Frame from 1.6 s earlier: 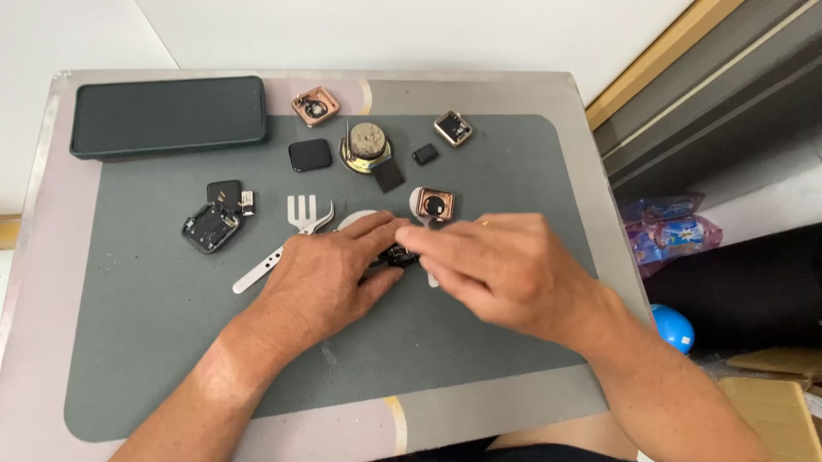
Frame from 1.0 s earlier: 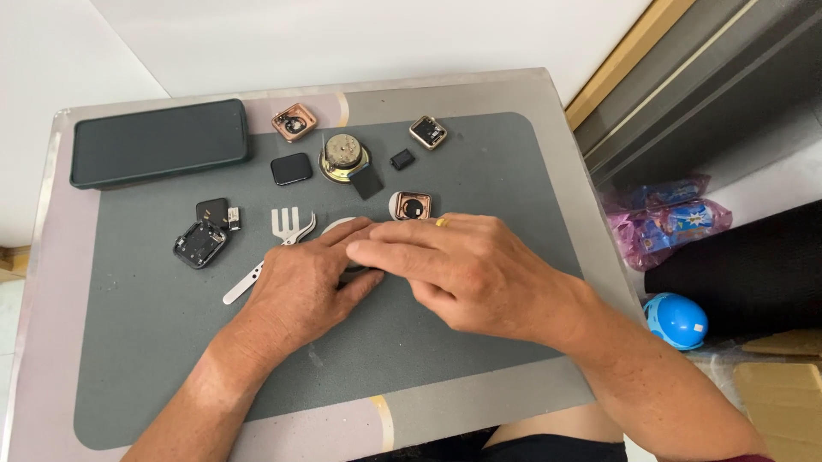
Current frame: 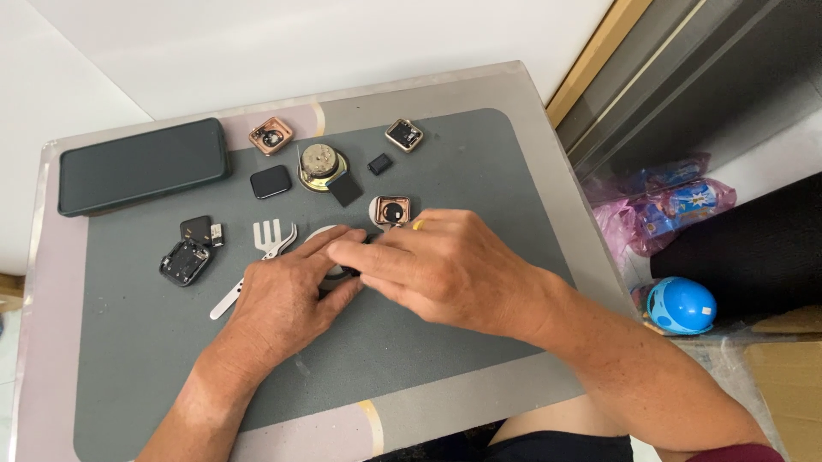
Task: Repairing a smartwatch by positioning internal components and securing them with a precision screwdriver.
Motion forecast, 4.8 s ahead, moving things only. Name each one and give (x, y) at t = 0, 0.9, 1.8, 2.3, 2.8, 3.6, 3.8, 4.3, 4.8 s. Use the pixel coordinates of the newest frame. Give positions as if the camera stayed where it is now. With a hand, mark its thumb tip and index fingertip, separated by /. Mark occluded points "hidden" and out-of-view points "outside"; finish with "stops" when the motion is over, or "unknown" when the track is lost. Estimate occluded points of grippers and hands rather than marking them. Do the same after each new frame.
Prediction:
right hand: (363, 258)/(340, 252) (365, 254)/(343, 248) (390, 264)/(322, 256) (396, 258)/(326, 255) (375, 267)/(334, 251) (381, 263)/(338, 260) (387, 245)/(343, 252) (393, 257)/(334, 255) (366, 267)/(338, 251)

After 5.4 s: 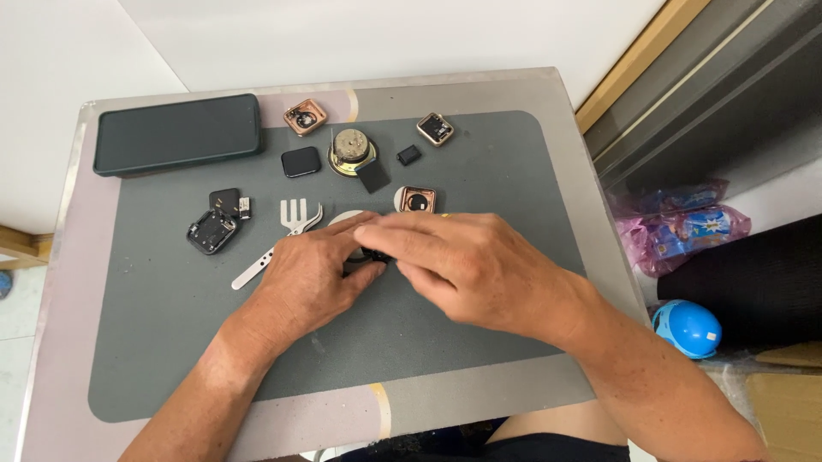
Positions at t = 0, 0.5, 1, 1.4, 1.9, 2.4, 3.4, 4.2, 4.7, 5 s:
black open smartwatch body: (375, 254) (375, 254) (356, 260) (357, 259) (376, 250) stops

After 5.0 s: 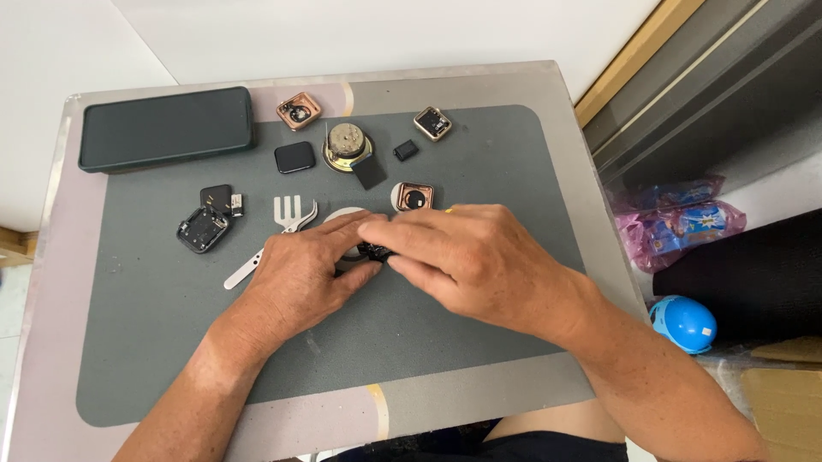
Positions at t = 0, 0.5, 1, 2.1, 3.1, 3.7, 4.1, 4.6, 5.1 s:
black open smartwatch body: (372, 252) (371, 254) (380, 237) stops
right hand: (393, 248)/(367, 230) (417, 240)/(355, 233) (388, 235)/(364, 234) (380, 252)/(377, 249) (416, 253)/(407, 251) (410, 259)/(390, 265) (412, 256)/(381, 260) (407, 266)/(376, 278) (410, 262)/(378, 270)

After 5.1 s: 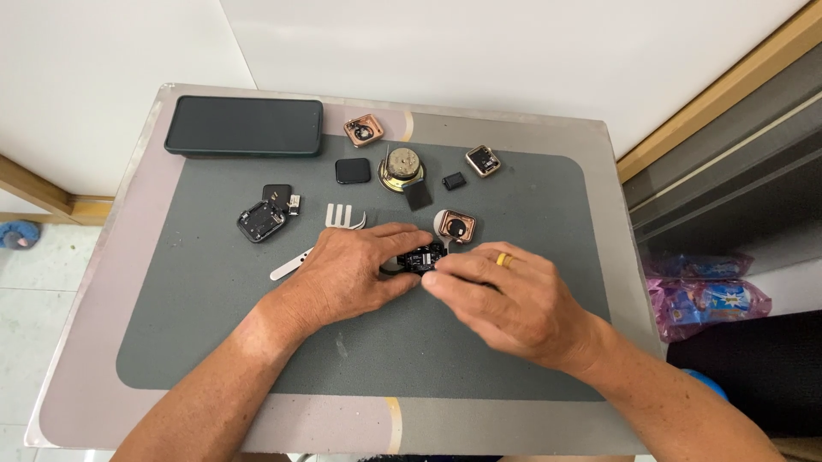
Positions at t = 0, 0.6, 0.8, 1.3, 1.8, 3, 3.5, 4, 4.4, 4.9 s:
right hand: (450, 285)/(423, 287) (455, 281)/(423, 283) (458, 275)/(434, 273) (463, 267)/(432, 265) (457, 258)/(440, 240) (462, 261)/(432, 250) (457, 263)/(439, 240) (470, 254)/(445, 232) stops

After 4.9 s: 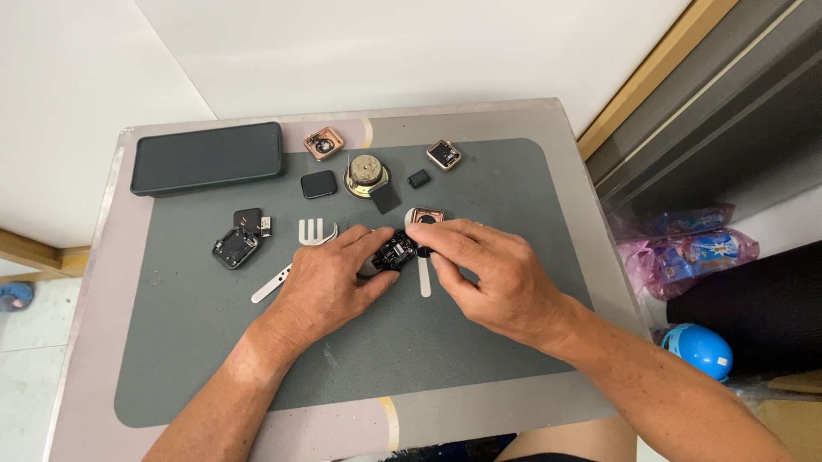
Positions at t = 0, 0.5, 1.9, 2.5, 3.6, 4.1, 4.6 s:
black precision screwdriver: (424, 252) (423, 252) (445, 235) (512, 156) (504, 157) (512, 146) (439, 240)
left hand: (388, 275)/(392, 233) (388, 275)/(392, 233) (394, 253)/(397, 240) (359, 179)/(362, 174) unknown
right hand: (438, 248)/(407, 229) (436, 249)/(407, 230) (454, 237)/(451, 195) (519, 151)/(536, 114) (517, 146)/(529, 116) (526, 126)/(532, 108) (440, 212)/(433, 189)

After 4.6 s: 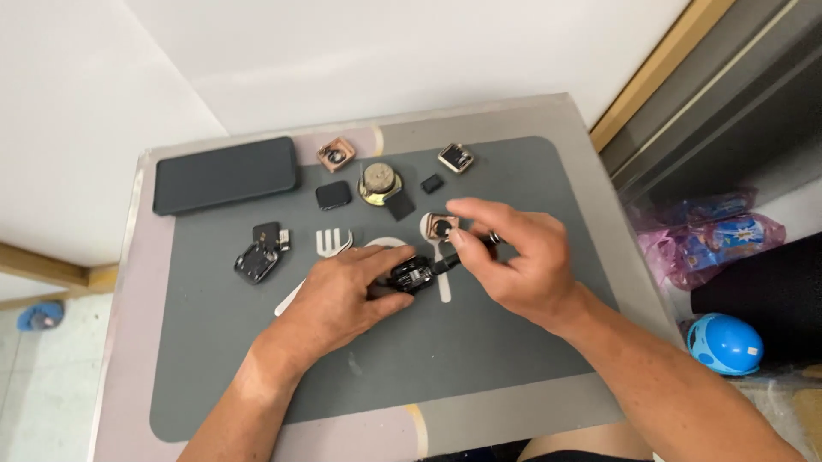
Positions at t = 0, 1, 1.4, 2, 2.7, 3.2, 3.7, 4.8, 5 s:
black open smartwatch body: (410, 275) (402, 265) (402, 268) (398, 259) (397, 269) (383, 273) (389, 273) (380, 266) (377, 270)
left hand: (407, 300)/(414, 251) (405, 285)/(407, 244) (406, 283)/(405, 246) (398, 284)/(401, 241) (395, 284)/(408, 243) stops
right hand: (457, 228)/(449, 205) (429, 259)/(417, 249) (425, 264)/(409, 256) (405, 268)/(393, 276) (423, 261)/(400, 250) (429, 263)/(398, 256) (427, 263)/(402, 260) (421, 272)/(397, 272) (426, 267)/(399, 268)

